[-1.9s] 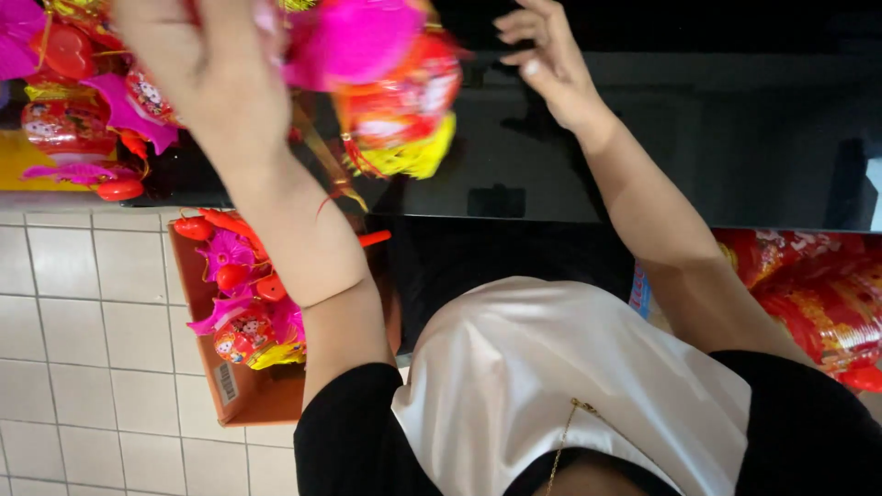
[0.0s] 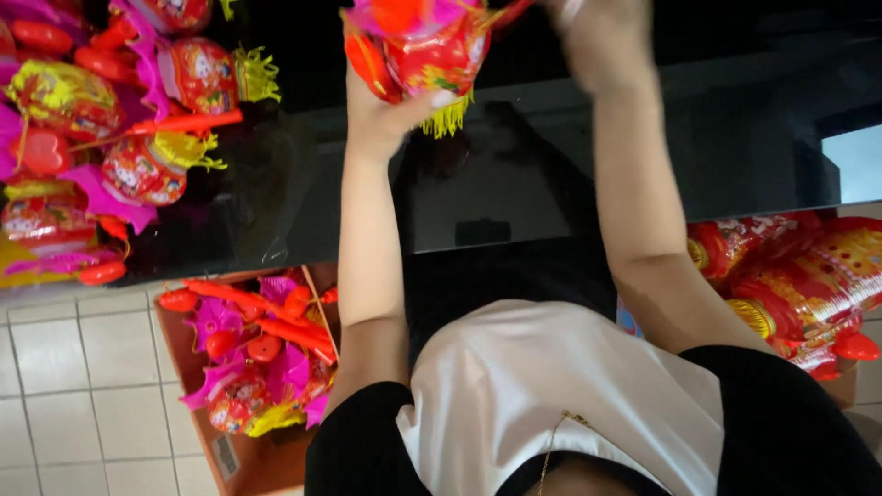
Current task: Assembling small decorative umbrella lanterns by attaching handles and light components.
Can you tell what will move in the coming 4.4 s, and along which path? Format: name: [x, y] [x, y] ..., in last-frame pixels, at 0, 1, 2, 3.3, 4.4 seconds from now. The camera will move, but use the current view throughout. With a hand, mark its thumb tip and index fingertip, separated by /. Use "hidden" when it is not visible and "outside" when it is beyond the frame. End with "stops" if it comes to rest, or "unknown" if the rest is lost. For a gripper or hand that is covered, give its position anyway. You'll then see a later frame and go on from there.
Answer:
red lantern with pink umbrella top and yellow tassel: [434, 52] [457, 44] [474, 29] [468, 36] [472, 28]
red plastic lantern handle: [513, 11] [404, 69] [394, 60] [370, 61] [406, 58]
left hand: [446, 93]/[396, 14] [436, 84]/[431, 56] [420, 44]/[429, 42] [344, 45]/[379, 41] [453, 74]/[418, 38]
right hand: [534, 42]/outside [432, 95]/[459, 33] [442, 79]/[453, 49] [442, 84]/[457, 74] [442, 73]/[456, 68]

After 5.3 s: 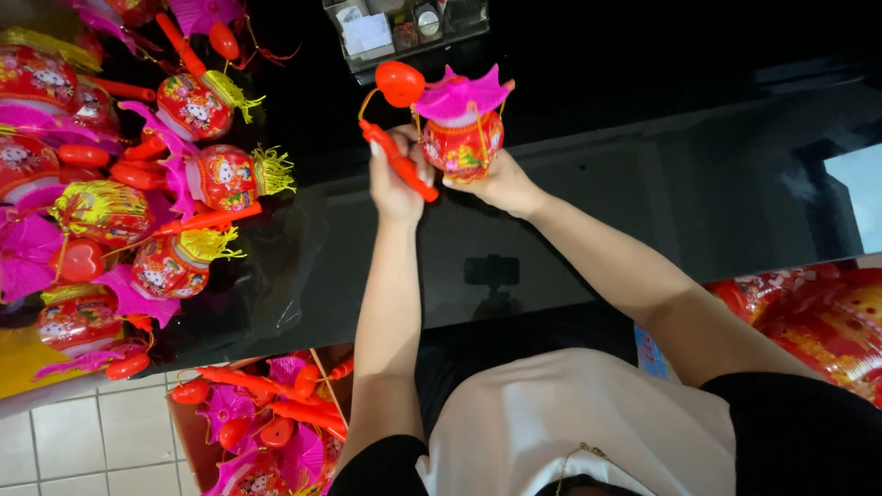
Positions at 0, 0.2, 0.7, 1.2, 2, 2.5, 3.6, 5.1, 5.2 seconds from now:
red lantern with pink umbrella top and yellow tassel: [462, 135] [468, 131] [464, 132] [465, 163] [383, 221] [431, 251] [402, 205] [409, 187] [406, 185]
red plastic lantern handle: [400, 163] [407, 179] [401, 170] [406, 171] [441, 216] [489, 211] [490, 161] stops
left hand: [377, 145]/[404, 150] [375, 144]/[408, 163] [409, 148]/[415, 145] [419, 158]/[430, 140] [443, 199]/[396, 157] [360, 306]/[325, 185] [389, 217]/[433, 164] [385, 185]/[398, 162] [384, 180]/[399, 161]
right hand: [440, 179]/[446, 151] [443, 179]/[450, 155] [453, 180]/[454, 174] [467, 214]/[467, 214] [452, 250]/[440, 198] [479, 231]/[471, 205] [489, 152]/[471, 140] [491, 148]/[474, 157] [493, 146]/[476, 159]

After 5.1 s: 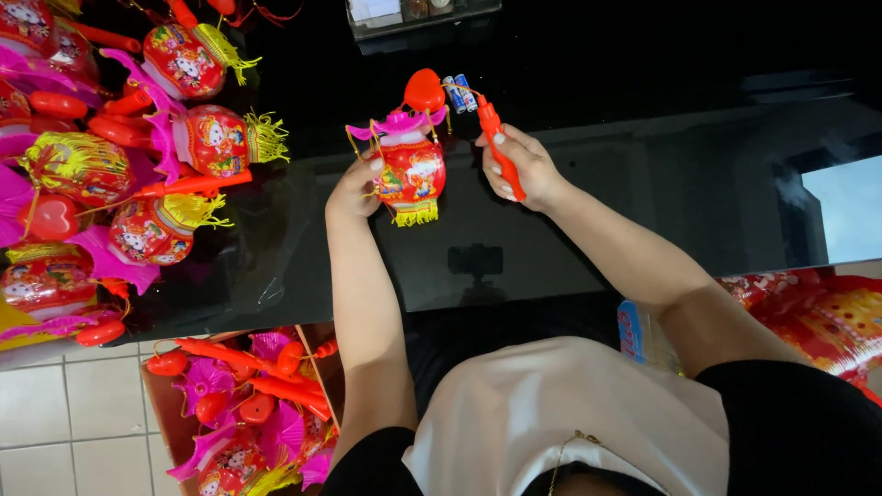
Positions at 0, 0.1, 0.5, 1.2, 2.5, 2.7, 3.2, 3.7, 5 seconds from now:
red lantern with pink umbrella top and yellow tassel: [409, 169] [407, 167] [402, 170] [318, 185] stops
red plastic lantern handle: [502, 149] [502, 148] [497, 144] [472, 144] [456, 128] [462, 127] [459, 122] [466, 135] [429, 155]
left hand: [386, 165]/[400, 143] [385, 160]/[401, 141] [380, 153]/[384, 137] [485, 147]/[470, 162] [430, 116]/[437, 103] [426, 113]/[433, 100] [422, 109]/[430, 99] [438, 113]/[439, 110] [429, 115]/[432, 120]
right hand: [497, 135]/[479, 143] [499, 132]/[481, 144] [490, 137]/[471, 129] [479, 163]/[471, 129] [500, 130]/[498, 149] [492, 135]/[495, 144] [490, 132]/[491, 124] [480, 148]/[479, 138] [462, 108]/[467, 76]

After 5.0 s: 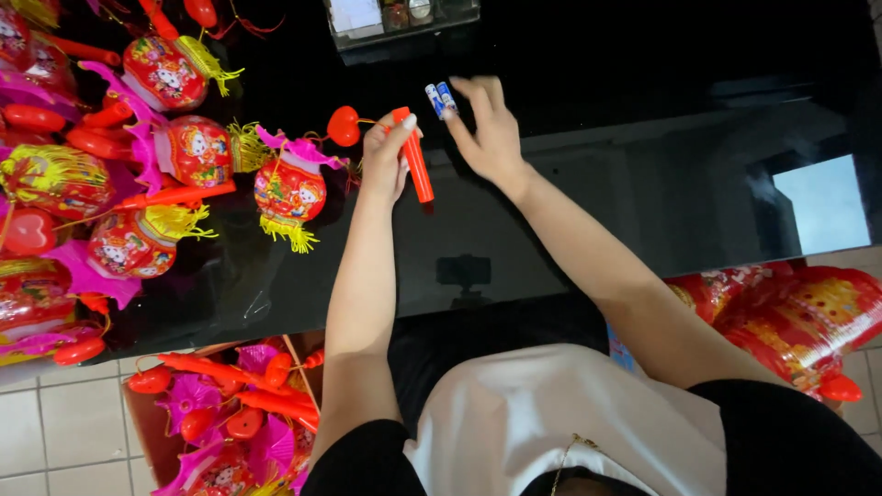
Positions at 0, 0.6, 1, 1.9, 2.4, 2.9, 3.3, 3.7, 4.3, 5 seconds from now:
red plastic lantern handle: [416, 160] [429, 155] [420, 162] [423, 165] [421, 158] [426, 164] [424, 162] [408, 128] [428, 145] [448, 125]
blue and white AA battery: [448, 99] [447, 105] [468, 86] [430, 120] hidden hidden hidden hidden hidden hidden
blue and white AA battery: [436, 101] [440, 106] [456, 101] [449, 109] [451, 95] [441, 95] [424, 119] [377, 98] [398, 133] [416, 100]
left hand: [415, 120]/[419, 126] [417, 119]/[424, 130] [416, 124]/[428, 138] [439, 136]/[431, 145] [432, 129]/[433, 133] [441, 137]/[435, 142] [437, 133]/[421, 145] [394, 108]/[402, 103] [376, 114]/[372, 105] [387, 111]/[393, 100]
right hand: [448, 113]/[452, 81] [437, 109]/[447, 92] [446, 90]/[442, 80] [422, 114]/[428, 113] [445, 93]/[437, 72] [436, 94]/[438, 75] [427, 102]/[426, 110] [400, 145]/[396, 120] [438, 154]/[431, 141] [451, 131]/[448, 116]

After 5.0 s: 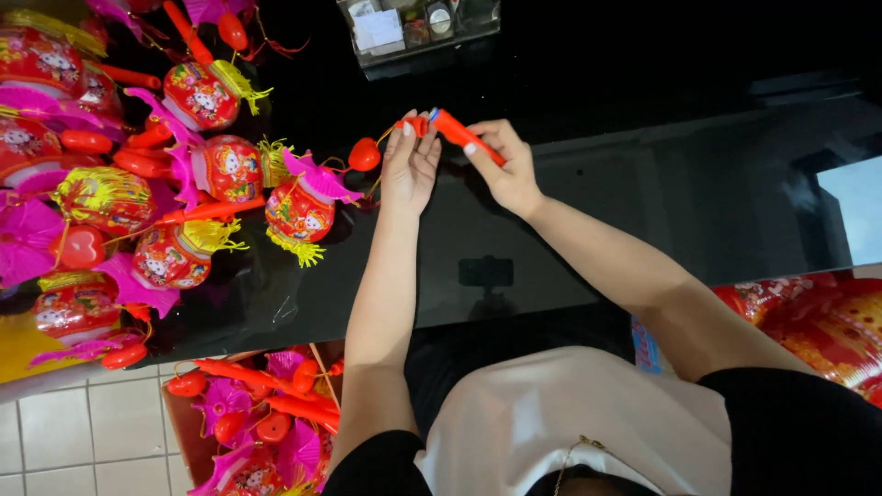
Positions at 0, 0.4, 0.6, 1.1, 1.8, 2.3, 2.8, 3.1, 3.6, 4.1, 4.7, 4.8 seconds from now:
red plastic lantern handle: [467, 139] [453, 146] [454, 143] [450, 147] [449, 147] [452, 146] [454, 145] [453, 146] [453, 145] [452, 147] [458, 155] [458, 156]
blue and white AA battery: [436, 116] [422, 129] hidden hidden hidden hidden hidden hidden hidden hidden hidden hidden
left hand: [407, 126]/[414, 115] [413, 125]/[412, 105] [422, 126]/[418, 105] [423, 127]/[417, 112] [427, 132]/[419, 108] [434, 137]/[427, 110] [436, 136]/[429, 111] [435, 137]/[429, 113] [438, 137]/[431, 111] [438, 138]/[434, 112] stops
right hand: [470, 145]/[467, 130] [455, 154]/[455, 137] [455, 153]/[456, 137] [455, 158]/[456, 142] [460, 153]/[456, 149] [457, 159]/[460, 149] [460, 154]/[457, 130] [461, 151]/[454, 138] [457, 154]/[450, 139] [460, 151]/[446, 146] [470, 142]/[456, 156] [469, 142]/[457, 157]

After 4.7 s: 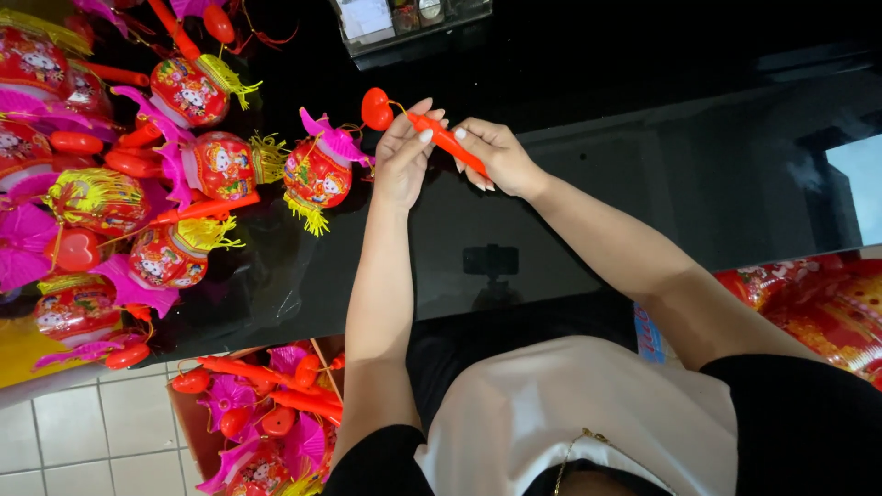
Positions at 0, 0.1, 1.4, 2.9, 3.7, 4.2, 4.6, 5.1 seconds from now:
red lantern with pink umbrella top and yellow tassel: [318, 174] [318, 174] [343, 136] [360, 192] [479, 249] [485, 246] [488, 226] [482, 221]
red plastic lantern handle: [451, 145] [451, 146] [463, 146] [517, 127] [517, 181] [513, 188] [518, 178] [513, 183]
left hand: [431, 134]/[427, 103] [430, 135]/[426, 103] [443, 139]/[441, 103] [396, 177]/[319, 86] [452, 235]/[454, 190] [466, 247]/[464, 196] [488, 236]/[456, 179] [469, 247]/[448, 198]
right hand: [462, 131]/[449, 146] [461, 131]/[449, 147] [466, 133]/[454, 148] [502, 130]/[491, 130] [513, 175]/[500, 170] [508, 187]/[497, 168] [505, 184]/[502, 164] [504, 211]/[509, 186]

